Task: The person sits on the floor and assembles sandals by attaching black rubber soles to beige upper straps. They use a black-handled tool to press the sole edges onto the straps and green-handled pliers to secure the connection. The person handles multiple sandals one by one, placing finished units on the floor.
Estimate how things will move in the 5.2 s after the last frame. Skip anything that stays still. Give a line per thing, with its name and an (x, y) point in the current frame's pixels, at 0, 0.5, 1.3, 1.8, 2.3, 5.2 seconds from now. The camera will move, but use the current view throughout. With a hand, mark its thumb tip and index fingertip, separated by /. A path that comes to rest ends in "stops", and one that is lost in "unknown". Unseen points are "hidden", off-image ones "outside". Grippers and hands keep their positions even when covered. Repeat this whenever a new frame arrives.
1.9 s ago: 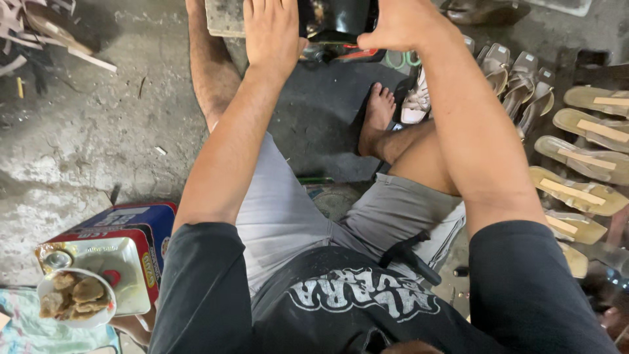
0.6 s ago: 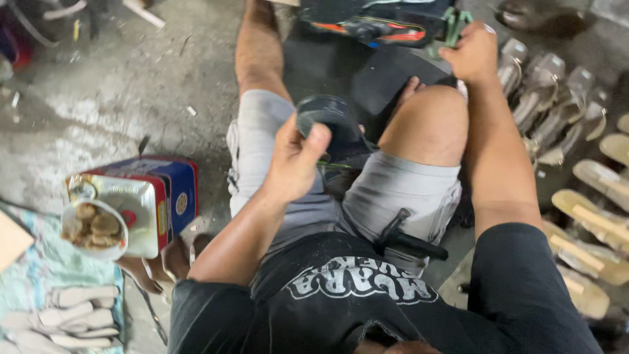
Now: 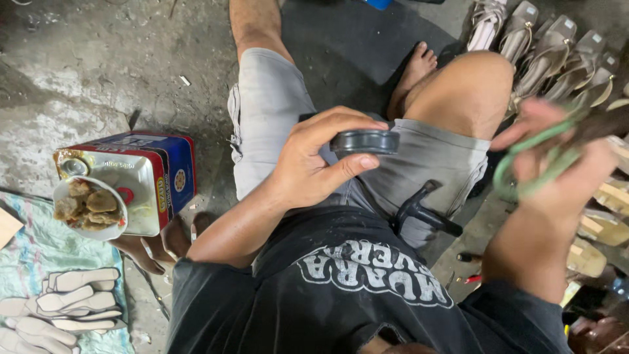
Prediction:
black rubber sole: (362, 140) (282, 69) (362, 111) (371, 144) (371, 152) outside
green-handled scissors: (560, 146) (549, 149) (446, 183) (434, 177) (468, 188) outside
left hand: (376, 162)/(377, 129) (287, 81)/(270, 54) (362, 113)/(361, 98) (374, 146)/(373, 128) (371, 151)/(381, 130) outside
right hand: (530, 145)/(535, 118) (537, 148)/(505, 136) (419, 193)/(437, 167) (412, 186)/(450, 163) (446, 191)/(477, 189) unknown

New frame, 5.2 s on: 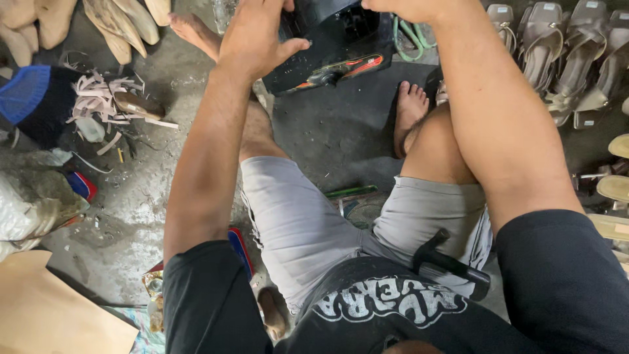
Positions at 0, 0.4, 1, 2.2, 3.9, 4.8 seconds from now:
black rubber sole: (324, 41) (339, 19) stops
black rubber sole: hidden outside (346, 82) (420, 168) (427, 151) (427, 151)
beige sandal upper with gold buckle: hidden hidden hidden (474, 198) hidden (327, 167)
left hand: (302, 45)/(287, 3) (269, 9)/outside (325, 102)/(335, 89) (442, 196)/(502, 174) (351, 114)/(336, 86) (301, 149)/(269, 115)

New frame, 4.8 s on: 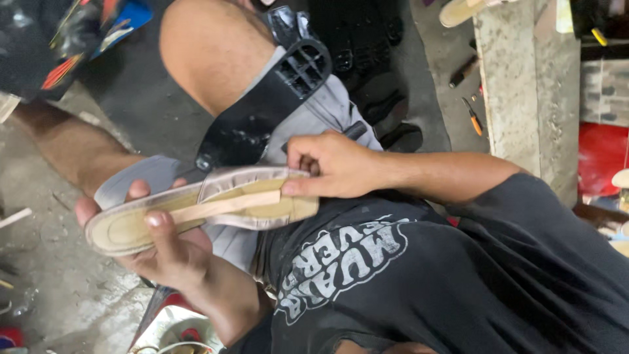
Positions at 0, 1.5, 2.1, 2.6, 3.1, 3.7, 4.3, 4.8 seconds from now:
black rubber sole: (263, 108) (399, 41) (241, 256) (175, 308) (196, 290) (172, 270) (232, 191) (223, 185)
beige sandal upper with gold buckle: (201, 208) (227, 196) (153, 270) (185, 244) (201, 240) (199, 198) (223, 165) (214, 165)
left hand: (154, 217)/(84, 209) (198, 185)/(160, 173) (106, 334)/(158, 208) (119, 350)/(155, 221) (203, 259)/(171, 224) (117, 279)/(105, 232) (273, 225)/(248, 193) (257, 201)/(256, 182)
right hand: (290, 190)/(301, 174) (382, 38)/(378, 22) (262, 210)/(252, 178) (247, 214)/(235, 183) (259, 220)/(235, 182) (300, 224)/(275, 190) (259, 142)/(241, 118) (227, 129)/(225, 108)

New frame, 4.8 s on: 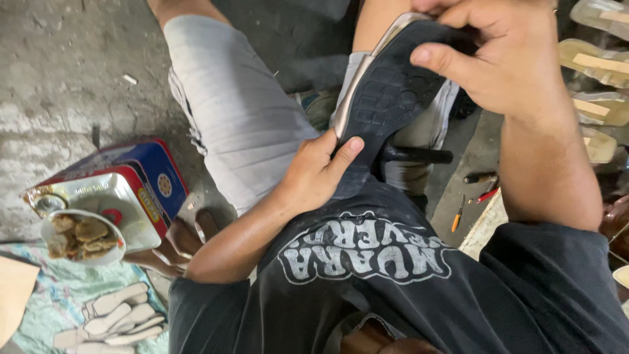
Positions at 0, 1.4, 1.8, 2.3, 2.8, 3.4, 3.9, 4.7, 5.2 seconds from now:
black rubber sole: (393, 98) (372, 133) (374, 136) (364, 100) (381, 76) (398, 59) (398, 61) (390, 65) (405, 60)
beige sandal upper with gold buckle: (359, 79) (386, 90) (377, 102) (350, 129) (377, 90) (404, 71) (403, 73) (395, 78) (401, 71)
left hand: (361, 139)/(355, 124) (357, 111)/(353, 97) (351, 114)/(353, 98) (266, 59)/(246, 24) (370, 99)/(366, 58) (401, 74)/(404, 64) (401, 75)/(406, 63) (403, 81)/(409, 69) (424, 76)/(415, 66)
right hand: (419, 58)/(439, 40) (417, 101)/(424, 84) (417, 107)/(441, 83) (410, 140)/(433, 101) (402, 96)/(417, 81) (444, 90)/(471, 52) (440, 90)/(459, 57) (433, 91)/(446, 64) (443, 93)/(458, 54)

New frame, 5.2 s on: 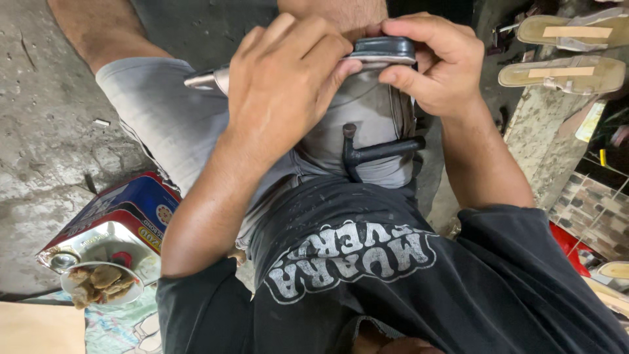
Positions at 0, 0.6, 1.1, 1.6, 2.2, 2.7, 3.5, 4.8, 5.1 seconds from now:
black rubber sole: (329, 54) (331, 54) (360, 113) (361, 119) (316, 140) (315, 135) (248, 96) (278, 99) (256, 87)
beige sandal upper with gold buckle: (329, 67) (331, 67) (372, 131) (400, 97) (357, 112) (346, 99) (252, 121) (281, 128) (282, 93)
left hand: (351, 68)/(338, 60) (355, 68)/(341, 61) (372, 130)/(350, 102) (363, 192)/(339, 156) (330, 232)/(285, 185) (326, 239)/(290, 192) (241, 151)/(187, 128) (281, 151)/(225, 156) (227, 148)/(191, 147)
right hand: (383, 76)/(389, 26) (395, 72)/(397, 28) (453, 157)/(452, 81) (388, 222)/(393, 186) (353, 225)/(338, 189) (365, 210)/(341, 164) (266, 113)/(260, 91) (289, 127)/(285, 108) (307, 199)/(302, 170)

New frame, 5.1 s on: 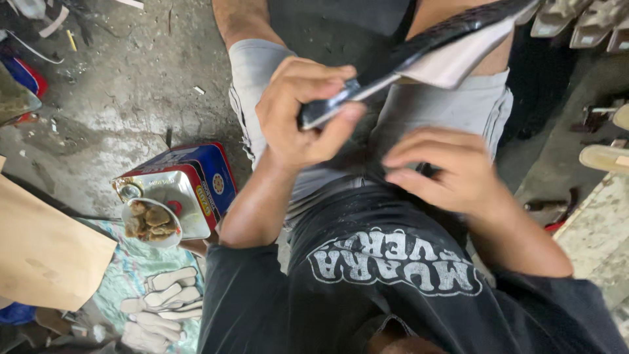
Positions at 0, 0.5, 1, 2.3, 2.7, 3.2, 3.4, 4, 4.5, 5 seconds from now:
black rubber sole: (403, 57) hidden hidden (377, 162) (374, 155) (368, 159) (370, 155) (384, 124) (386, 120) (399, 141)
beige sandal upper with gold buckle: (423, 69) (402, 70) (380, 96) (356, 137) (357, 145) (351, 151) (353, 147) (363, 127) (364, 127) (383, 151)
black-handled hammer: (425, 171) (425, 171) (425, 171) (472, 170) (426, 180) (417, 178) (415, 170) (444, 137) (461, 146) (479, 180)
left hand: (350, 104)/(326, 89) (380, 103)/(361, 64) (361, 103)/(361, 70) (361, 165)/(349, 82) (366, 185)/(356, 90) (361, 187)/(351, 95) (357, 173)/(352, 96) (371, 128)/(361, 66) (381, 155)/(377, 98) (393, 159)/(398, 126)
right hand: (392, 176)/(395, 150) (417, 91)/(403, 73) (397, 111)/(384, 108) (439, 172)/(438, 138) (395, 192)/(393, 181) (387, 191)/(382, 179) (376, 179)/(374, 166) (407, 145)/(411, 127) (411, 163)/(405, 148) (420, 174)/(423, 163)

